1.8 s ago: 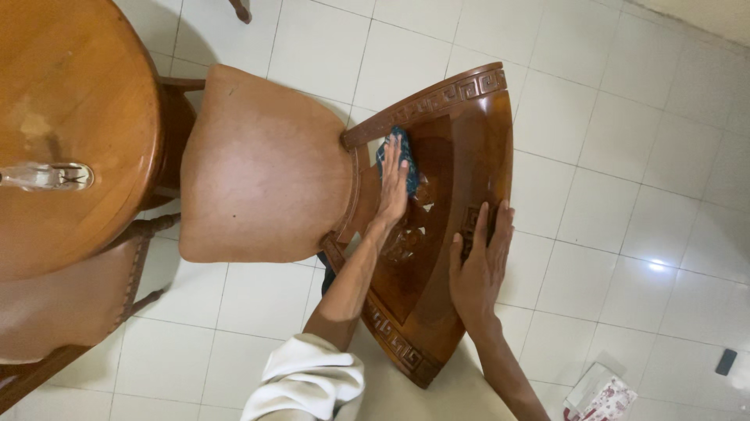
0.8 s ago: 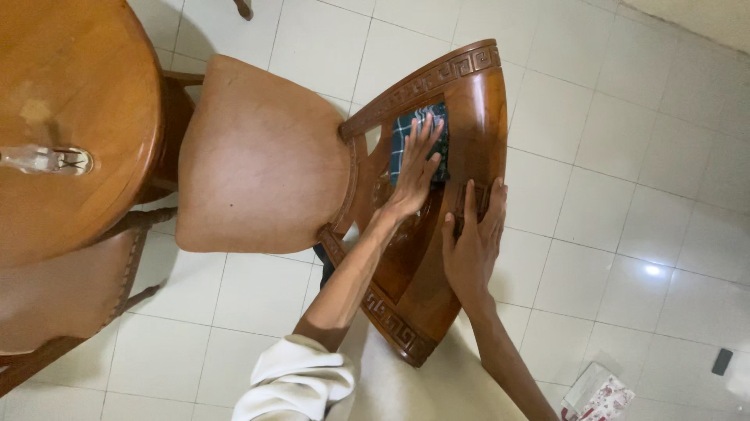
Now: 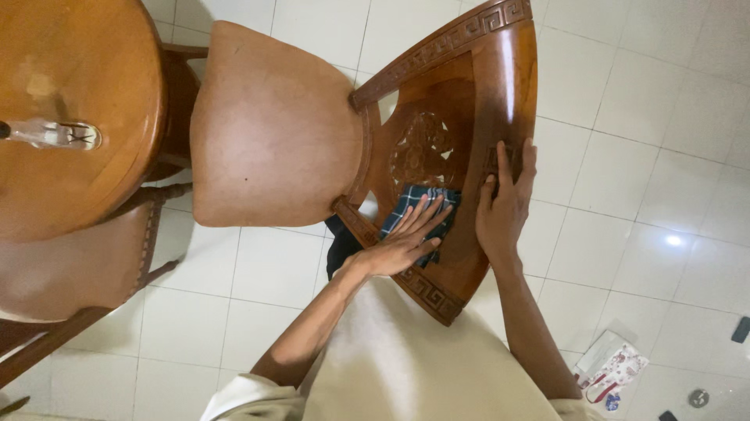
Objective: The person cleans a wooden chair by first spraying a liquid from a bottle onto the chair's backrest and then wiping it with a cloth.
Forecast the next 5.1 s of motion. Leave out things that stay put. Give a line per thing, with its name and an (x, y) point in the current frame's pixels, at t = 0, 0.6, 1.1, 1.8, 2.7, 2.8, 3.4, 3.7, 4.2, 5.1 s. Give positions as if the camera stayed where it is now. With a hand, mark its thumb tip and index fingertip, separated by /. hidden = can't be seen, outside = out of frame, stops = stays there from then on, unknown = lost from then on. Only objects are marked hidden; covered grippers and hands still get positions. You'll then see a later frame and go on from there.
dark green plaid cloth: (421, 220) (435, 166) (414, 150) (410, 167) (428, 182) (431, 175) (420, 156) (414, 162) (416, 160) (414, 174)
left hand: (438, 242)/(446, 209) (456, 183)/(457, 147) (425, 150)/(417, 126) (425, 173)/(426, 146) (441, 196)/(451, 166) (447, 187)/(456, 157) (437, 163)/(443, 136) (431, 165)/(431, 138) (434, 166)/(435, 138) (426, 178)/(432, 150)

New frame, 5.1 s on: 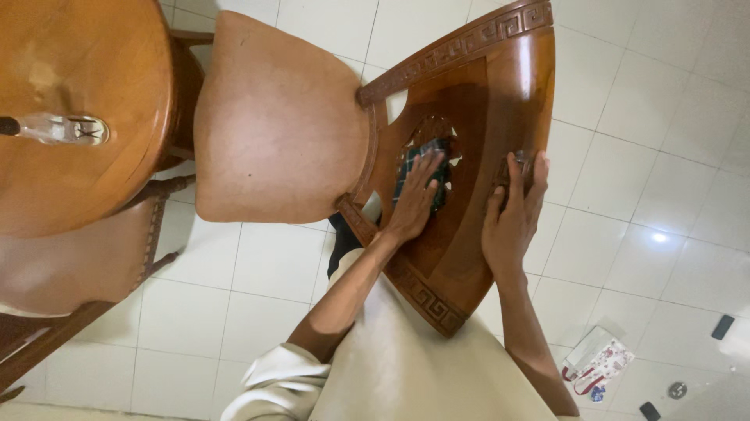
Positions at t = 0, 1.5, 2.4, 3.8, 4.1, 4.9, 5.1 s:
dark green plaid cloth: (423, 177) (453, 116) (428, 224) (393, 184) (399, 183) (397, 280) (395, 269)
left hand: (435, 181)/(441, 153) (475, 126)/(479, 92) (444, 251)/(456, 212) (407, 196)/(396, 173) (392, 202)/(398, 171) (412, 316)/(419, 289) (409, 298)/(411, 269)
right hand: (503, 188)/(512, 154) (504, 186)/(511, 154) (504, 189)/(513, 159) (472, 242)/(497, 214) (473, 244)/(499, 215) (448, 294)/(439, 268) (430, 278)/(428, 258)

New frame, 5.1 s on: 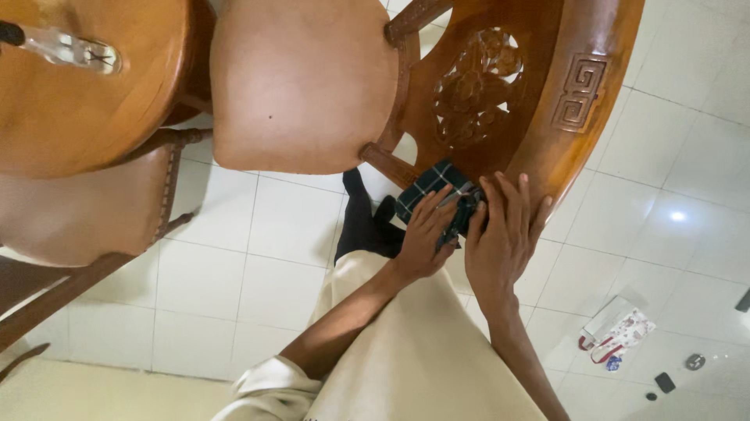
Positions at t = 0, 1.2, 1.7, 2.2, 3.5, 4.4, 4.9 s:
dark green plaid cloth: (439, 203) (368, 153) (367, 153) (380, 165) (489, 236) (461, 218) (448, 197)
left hand: (455, 235)/(459, 203) (373, 154)/(370, 146) (372, 153)/(370, 146) (387, 166)/(381, 155) (508, 278)/(521, 243) (475, 271)/(468, 208) (444, 226)/(439, 215)
right hand: (486, 206)/(486, 182) (482, 203)/(475, 194) (480, 202)/(474, 198) (502, 205)/(493, 195) (588, 252)/(571, 214) (490, 223)/(503, 217) (463, 232)/(478, 208)

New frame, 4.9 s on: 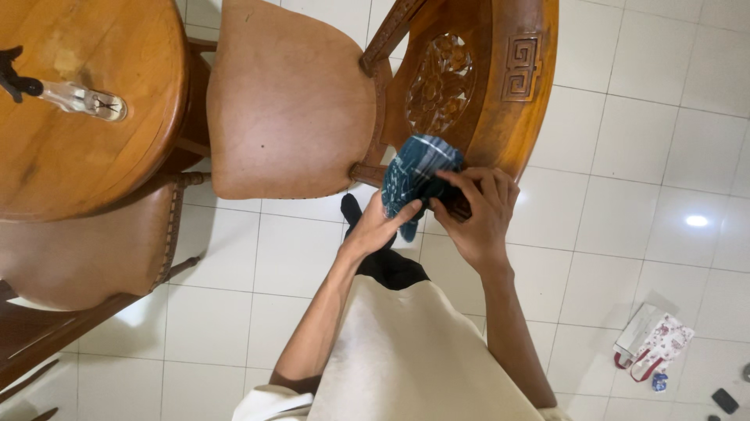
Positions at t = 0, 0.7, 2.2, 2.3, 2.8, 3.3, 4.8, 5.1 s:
dark green plaid cloth: (420, 178) (417, 196) (458, 201) (452, 192) (411, 143) (400, 141) (399, 103) (414, 115)
left hand: (419, 205)/(415, 199) (394, 234)/(412, 186) (436, 237)/(479, 219) (445, 231)/(465, 199) (427, 156)/(411, 140) (415, 148)/(397, 137) (412, 114)/(397, 93) (428, 132)/(416, 103)
right hand: (435, 203)/(443, 176) (443, 193)/(454, 188) (535, 181)/(526, 160) (504, 167)/(517, 147) (492, 165)/(536, 145) (468, 166)/(492, 126) (470, 172)/(483, 141) (469, 170)/(481, 136)

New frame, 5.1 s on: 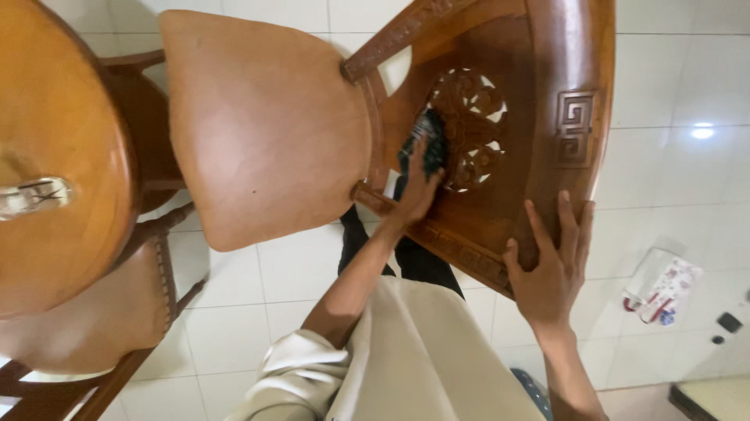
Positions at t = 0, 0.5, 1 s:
dark green plaid cloth: (424, 147) (459, 151) (511, 91)
left hand: (444, 167)/(424, 131) (467, 177)/(456, 132) (542, 142)/(541, 90)

